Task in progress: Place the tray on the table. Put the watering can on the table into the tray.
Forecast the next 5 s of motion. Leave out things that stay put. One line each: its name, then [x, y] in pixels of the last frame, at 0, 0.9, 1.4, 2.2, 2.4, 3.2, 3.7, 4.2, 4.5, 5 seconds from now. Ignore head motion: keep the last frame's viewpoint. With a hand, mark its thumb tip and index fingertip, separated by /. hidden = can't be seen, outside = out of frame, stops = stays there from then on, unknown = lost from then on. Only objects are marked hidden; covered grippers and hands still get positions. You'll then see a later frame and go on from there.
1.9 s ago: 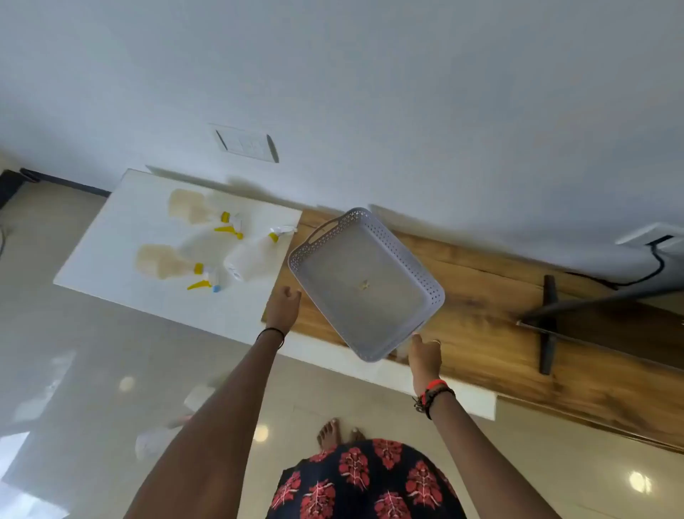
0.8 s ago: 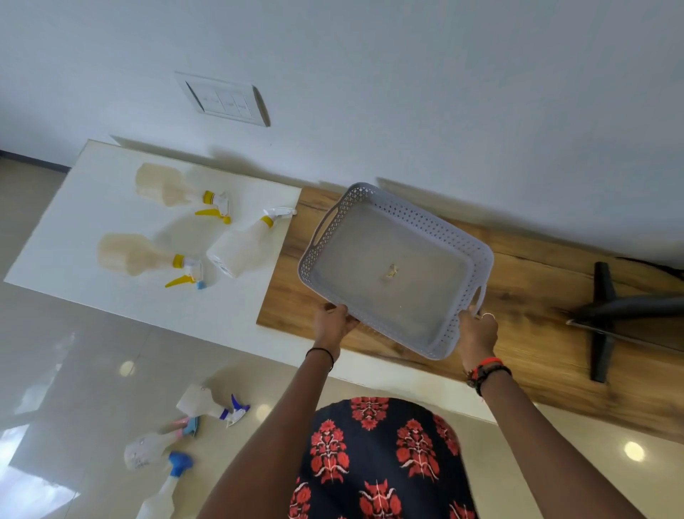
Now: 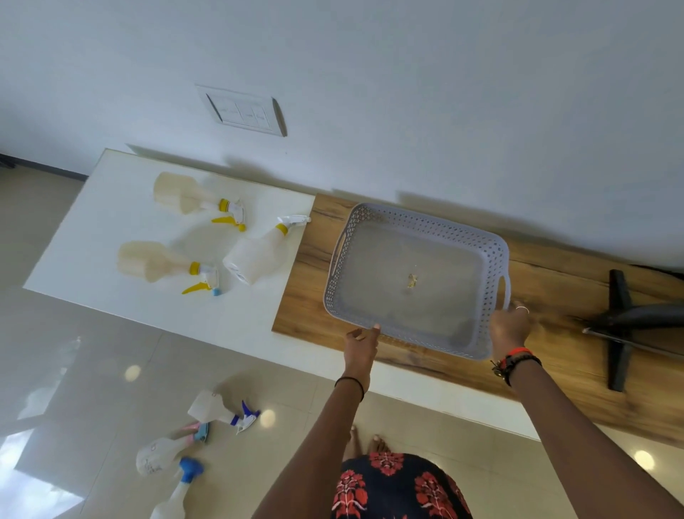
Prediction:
white spray bottle with yellow collar: [258, 254] [258, 254] [258, 254] [242, 235] [254, 221] [375, 228] [382, 235] [378, 224] stops
left hand: [377, 327]/[363, 332] [234, 281]/[227, 274] [248, 253]/[226, 244] [248, 262]/[223, 232] [258, 254]/[235, 214] [368, 255]/[360, 216] [372, 244]/[363, 216] [372, 235]/[358, 209] [367, 237]/[349, 203] [339, 236]/[315, 210]
right hand: [502, 317]/[509, 307] [336, 268]/[331, 269] [271, 261]/[264, 263] [264, 226]/[259, 228] [272, 214]/[268, 217] [389, 230]/[395, 225] [386, 246]/[399, 238] [381, 238]/[396, 232] [381, 238]/[390, 242] [364, 253]/[364, 254]

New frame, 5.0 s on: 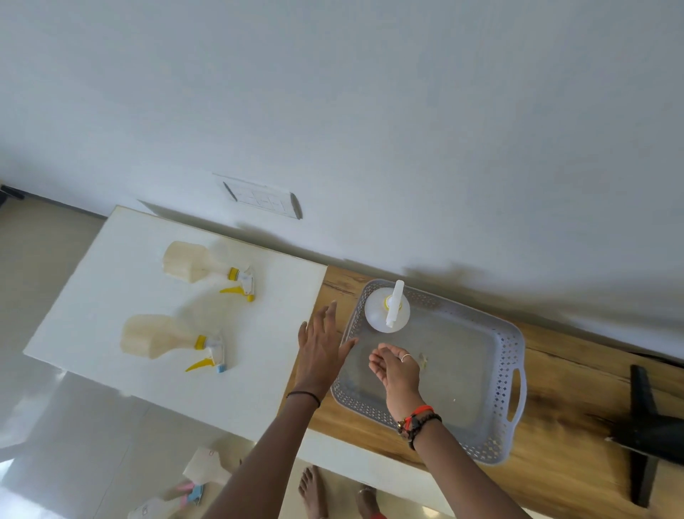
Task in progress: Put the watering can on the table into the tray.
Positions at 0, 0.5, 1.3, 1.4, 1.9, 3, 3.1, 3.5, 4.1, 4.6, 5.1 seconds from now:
cream spray bottle with yellow trigger and blue nozzle: [160, 336] [160, 336] [166, 337] [164, 335] [182, 347] [391, 380] [410, 377] [437, 357] [437, 336] [433, 324] [433, 324]
left hand: [353, 334]/[329, 301] [207, 355]/[192, 331] [156, 356]/[144, 314] [160, 360]/[141, 321] [189, 374]/[160, 341] [394, 416]/[375, 351] [409, 411]/[390, 350] [425, 363]/[420, 336] [426, 352]/[415, 335] [422, 345]/[416, 333] [414, 341]/[408, 336]
right hand: [378, 348]/[377, 347] [259, 358]/[258, 360] [162, 364]/[172, 351] [159, 365]/[174, 349] [199, 352]/[190, 346] [413, 394]/[414, 371] [431, 387]/[432, 367] [458, 363]/[457, 353] [452, 348]/[455, 341] [445, 336]/[449, 328] [446, 348]/[445, 344]

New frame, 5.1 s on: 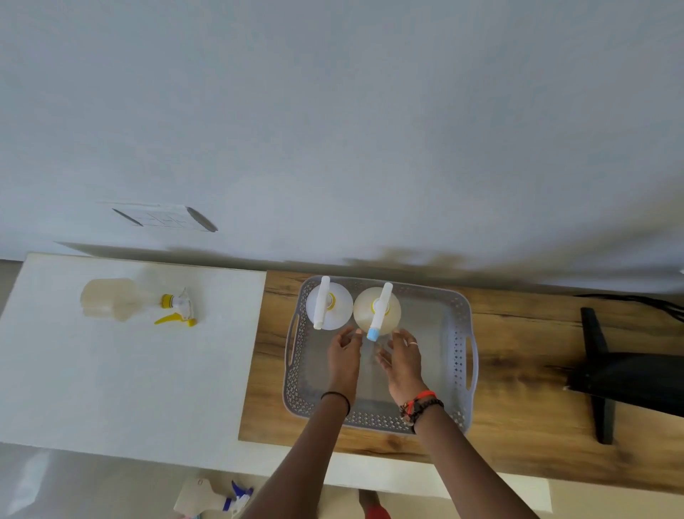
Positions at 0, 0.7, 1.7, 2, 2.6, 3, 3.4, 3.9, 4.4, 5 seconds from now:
cream spray bottle with yellow trigger and yellow nozzle: [121, 300] [121, 300] [136, 304] [136, 313] [193, 365] [286, 384] [379, 397] [426, 361] [428, 343] [427, 321]
left hand: [360, 334]/[356, 329] [214, 403]/[222, 396] [121, 331]/[121, 285] [131, 344]/[119, 300] [196, 402]/[176, 347] [292, 429]/[270, 360] [386, 436]/[359, 377] [412, 381]/[400, 341] [416, 359]/[404, 338] [412, 343]/[412, 344]
right hand: [393, 334]/[395, 329] [277, 373]/[270, 374] [127, 327]/[138, 315] [138, 338]/[145, 319] [210, 361]/[201, 364] [313, 387]/[309, 372] [400, 399]/[401, 391] [446, 366]/[448, 360] [445, 351]/[447, 344] [442, 336]/[435, 334]

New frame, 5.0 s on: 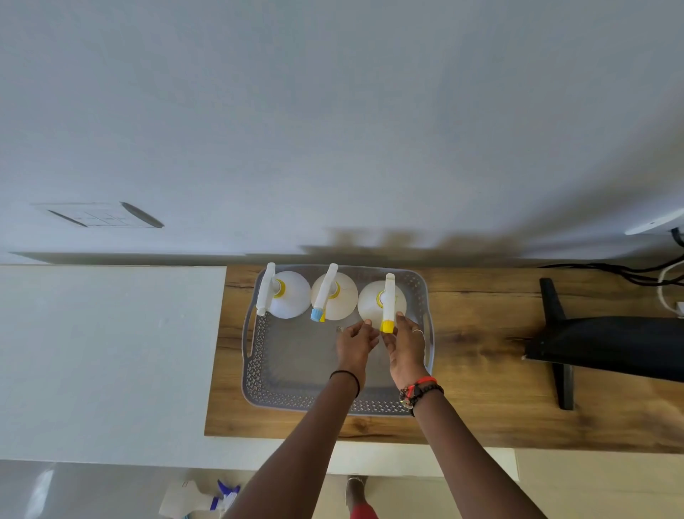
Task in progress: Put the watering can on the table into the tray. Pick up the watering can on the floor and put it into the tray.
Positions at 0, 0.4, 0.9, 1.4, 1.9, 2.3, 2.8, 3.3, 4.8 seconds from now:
left hand: [369, 324]/[371, 326] [368, 317]/[369, 318] [363, 329]/[360, 329] [280, 394]/[292, 393] outside outside outside outside outside
right hand: [397, 315]/[393, 314] [395, 311]/[394, 308] [395, 326]/[390, 326] [341, 388]/[335, 396] outside outside outside outside outside

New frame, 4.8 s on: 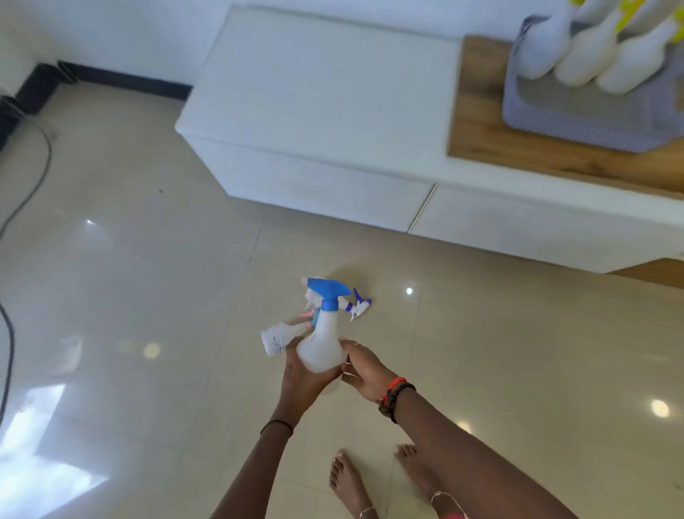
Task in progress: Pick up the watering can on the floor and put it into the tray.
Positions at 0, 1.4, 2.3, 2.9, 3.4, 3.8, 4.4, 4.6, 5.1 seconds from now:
white spray bottle with blue head: [322, 342] [637, 179] [646, 49] [570, 75] [550, 80] stops
left hand: [347, 366]/[312, 339] [678, 224]/[617, 167] [639, 48]/[620, 37] [569, 78]/[550, 64] [546, 87]/[538, 71] [549, 84]/[538, 72] [552, 77]/[549, 61] [555, 88]/[546, 76] [538, 176]/[528, 182]
right hand: [342, 341]/[331, 346] [662, 159]/[617, 179] [656, 42]/[636, 55] [580, 59]/[561, 77] [560, 70]/[548, 87] [564, 73]/[558, 83] [576, 78]/[583, 79] [584, 88]/[597, 85] [572, 166]/[579, 168]

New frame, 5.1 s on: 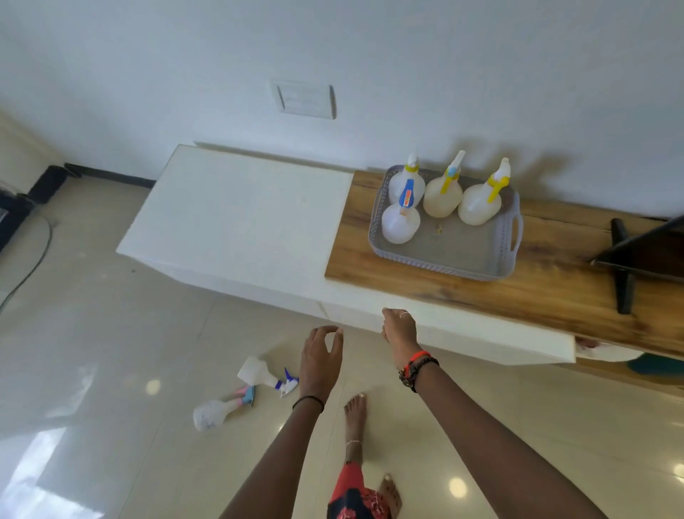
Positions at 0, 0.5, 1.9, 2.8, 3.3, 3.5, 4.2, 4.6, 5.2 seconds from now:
spray bottle with pink and teal head: [216, 412] [216, 412] [220, 410] [202, 433] [175, 406] [172, 397] [267, 373] [362, 335] [447, 266]
left hand: [336, 336]/[338, 334] [244, 417]/[247, 413] [209, 429]/[201, 404] [191, 456]/[183, 425] [159, 439]/[134, 405] [154, 439]/[126, 400] [234, 402]/[232, 367] [356, 361]/[358, 316] [460, 292]/[447, 244]
right hand: [383, 317]/[382, 322] [295, 400]/[291, 403] [215, 427]/[218, 427] [195, 453]/[191, 444] [168, 422]/[168, 412] [157, 416]/[164, 405] [238, 397]/[272, 362] [362, 354]/[377, 313] [479, 258]/[472, 248]

